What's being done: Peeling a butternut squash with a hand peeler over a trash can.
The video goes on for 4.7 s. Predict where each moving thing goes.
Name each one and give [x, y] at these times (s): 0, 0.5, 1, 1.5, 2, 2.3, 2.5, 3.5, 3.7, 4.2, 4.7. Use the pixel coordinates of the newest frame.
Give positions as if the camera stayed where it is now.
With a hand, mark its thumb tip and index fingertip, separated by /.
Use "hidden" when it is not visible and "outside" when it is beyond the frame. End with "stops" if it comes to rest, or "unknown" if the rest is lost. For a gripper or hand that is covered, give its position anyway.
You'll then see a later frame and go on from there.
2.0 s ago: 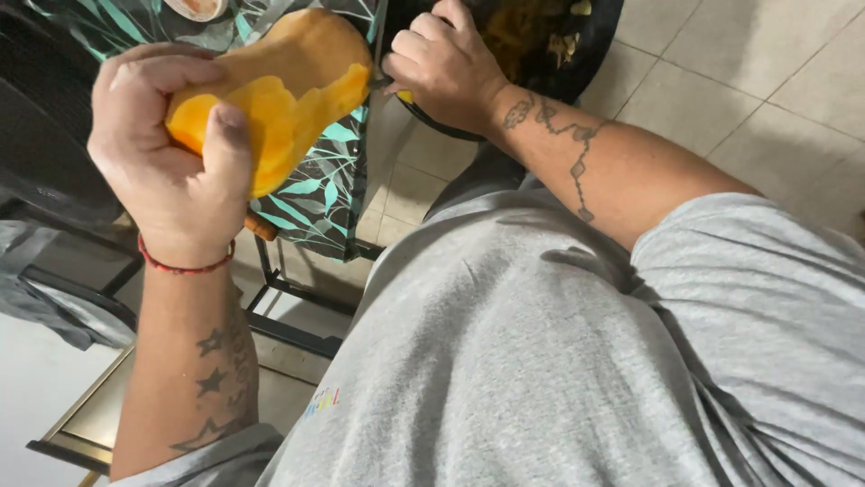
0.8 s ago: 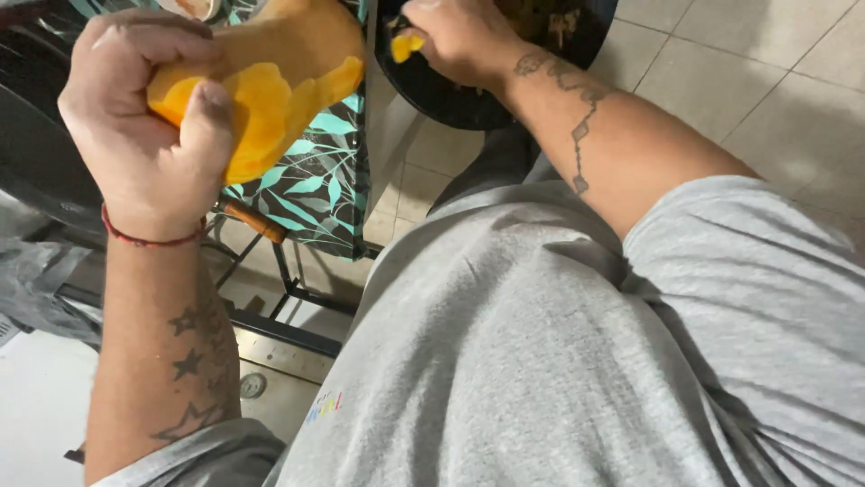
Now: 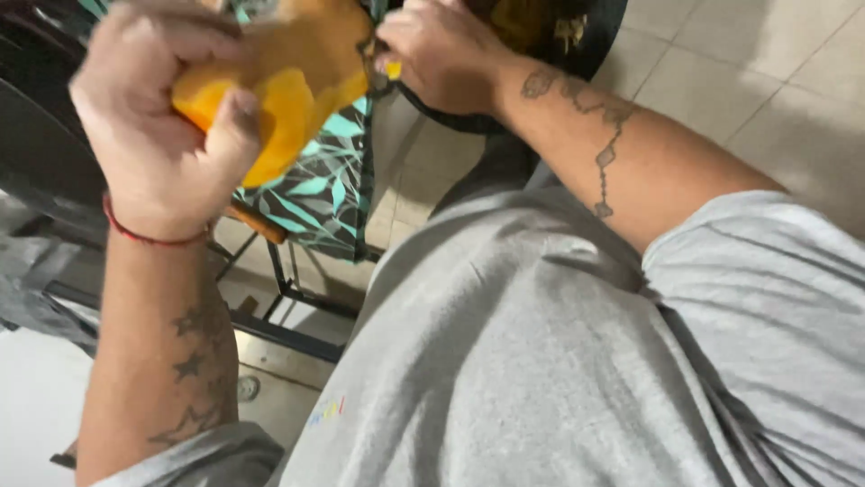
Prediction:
butternut squash: [281, 81] [277, 75] [266, 88] [268, 102] [263, 100] [262, 87] [258, 92] [278, 105] [287, 98] [280, 87] [284, 100]
metal hand peeler: [376, 65] [372, 55] [356, 67] [337, 81] [367, 29] [414, 35] [337, 73] [494, 45] [457, 64] [377, 84] [426, 75]
left hand: [233, 103]/[217, 77] [243, 98]/[228, 74] [227, 104]/[212, 79] [236, 108]/[227, 82] [225, 114]/[210, 89] [226, 109]/[214, 81] [228, 109]/[213, 87] [252, 134]/[235, 107] [273, 138]/[257, 92] [251, 127]/[207, 80] [257, 118]/[208, 87]
right hand: [390, 56]/[391, 49] [380, 55]/[388, 51] [490, 25]/[499, 14] [349, 87]/[363, 80] [389, 30]/[397, 25] [421, 45]/[446, 47] [359, 77]/[370, 78] [494, 41]/[510, 40] [465, 69]/[485, 75] [388, 85]/[398, 77] [430, 71]/[443, 65]

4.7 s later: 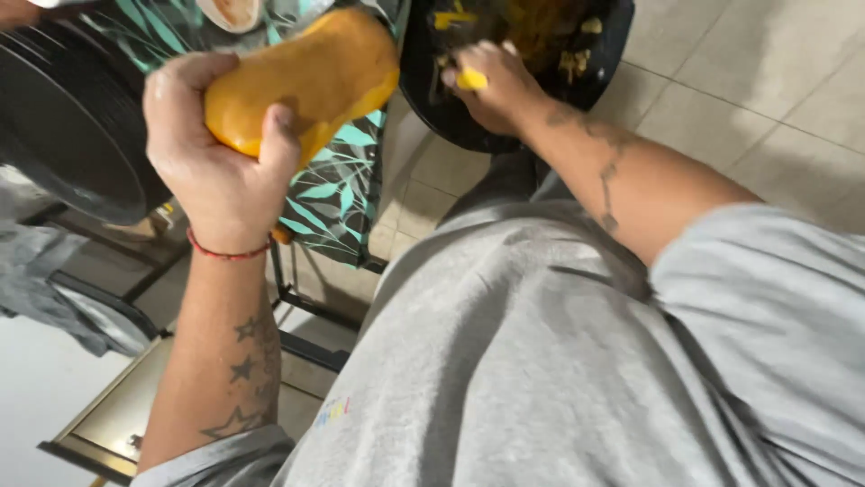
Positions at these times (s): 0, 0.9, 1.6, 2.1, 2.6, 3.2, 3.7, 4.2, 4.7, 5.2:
butternut squash: [301, 88] [311, 84] [307, 74] [302, 52] [326, 62] [344, 64] [343, 65] [361, 78] [365, 82] [361, 69]
metal hand peeler: [442, 74] [400, 78] [406, 56] [411, 41] [409, 41] [413, 37] [416, 33] [423, 40] [432, 48] [439, 32]
left hand: [272, 104]/[225, 68] [274, 101]/[211, 60] [258, 99]/[202, 59] [230, 72]/[159, 15] [296, 121]/[231, 56] [311, 133]/[257, 70] [310, 130]/[257, 68] [340, 138]/[285, 79] [341, 143]/[294, 80] [330, 142]/[290, 76]
right hand: [447, 71]/[460, 66] [409, 84]/[415, 65] unknown

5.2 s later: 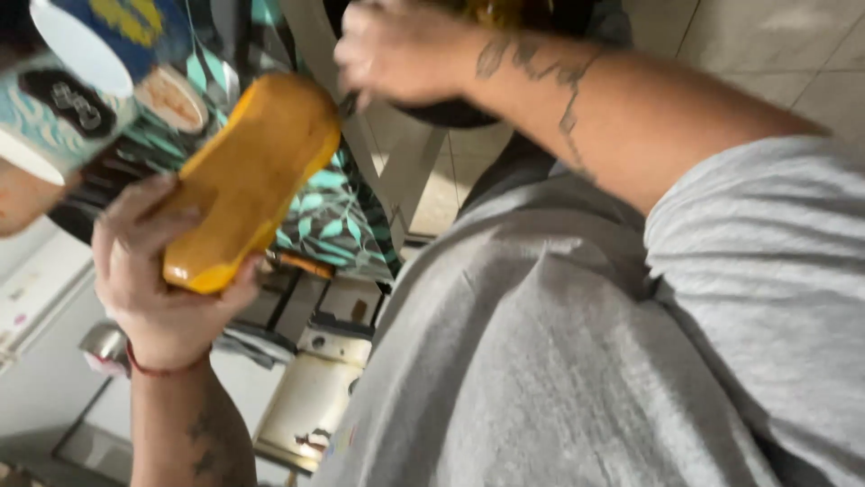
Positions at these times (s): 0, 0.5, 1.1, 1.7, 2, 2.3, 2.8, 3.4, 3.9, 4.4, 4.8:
butternut squash: [253, 180] [260, 175] [261, 185] [258, 202] [254, 199] [256, 212] [269, 192] [265, 193] [255, 206] [287, 187] [297, 194]
metal hand peeler: [347, 100] [355, 97] [371, 57] [359, 128] [338, 114] [366, 119] [376, 128] [380, 133] [394, 109] [377, 115] [368, 116]
left hand: [258, 245]/[189, 217] [266, 247]/[205, 215] [269, 256]/[207, 226] [277, 261]/[219, 231] [275, 258]/[209, 233] [273, 265]/[212, 236] [283, 254]/[218, 224] [279, 249]/[212, 218] [268, 263]/[209, 234] [294, 253]/[245, 223] [301, 262]/[262, 231]
right hand: [365, 108]/[360, 88] [367, 113]/[373, 90] [385, 76]/[387, 63] [354, 109]/[368, 107] [335, 91]/[340, 92] [367, 97]/[372, 98] [377, 113]/[374, 110] [387, 139]/[374, 119] [388, 94]/[398, 101] [382, 103]/[384, 104] [365, 90]/[371, 99]

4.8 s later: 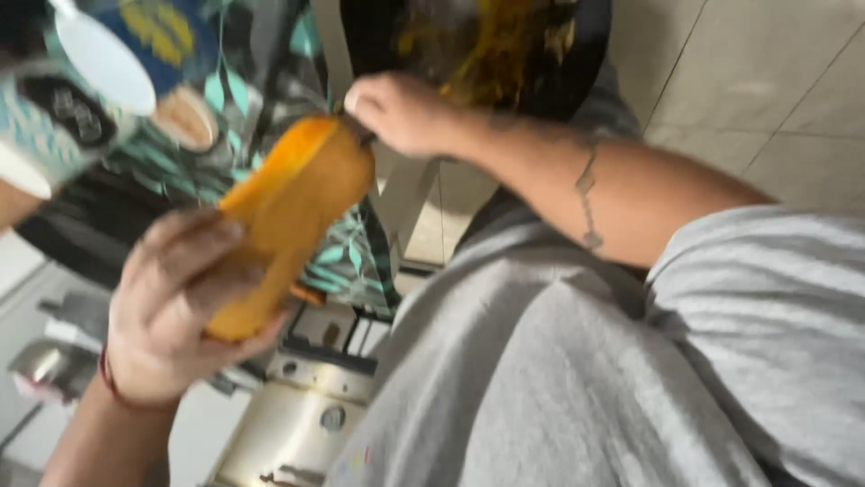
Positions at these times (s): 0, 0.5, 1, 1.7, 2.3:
butternut squash: [286, 223] [283, 227] [285, 239] [268, 236] [259, 219]
metal hand peeler: [357, 127] [363, 132] [393, 177] [386, 127] [382, 137]
left hand: [286, 294]/[248, 266] [278, 304]/[261, 289] [284, 319]/[263, 299] [272, 320]/[220, 298] [291, 244]/[197, 230]
right hand: [357, 101]/[362, 109] [365, 122]/[365, 132] [395, 157]/[399, 166] [394, 130]/[391, 134] [384, 133]/[404, 135]

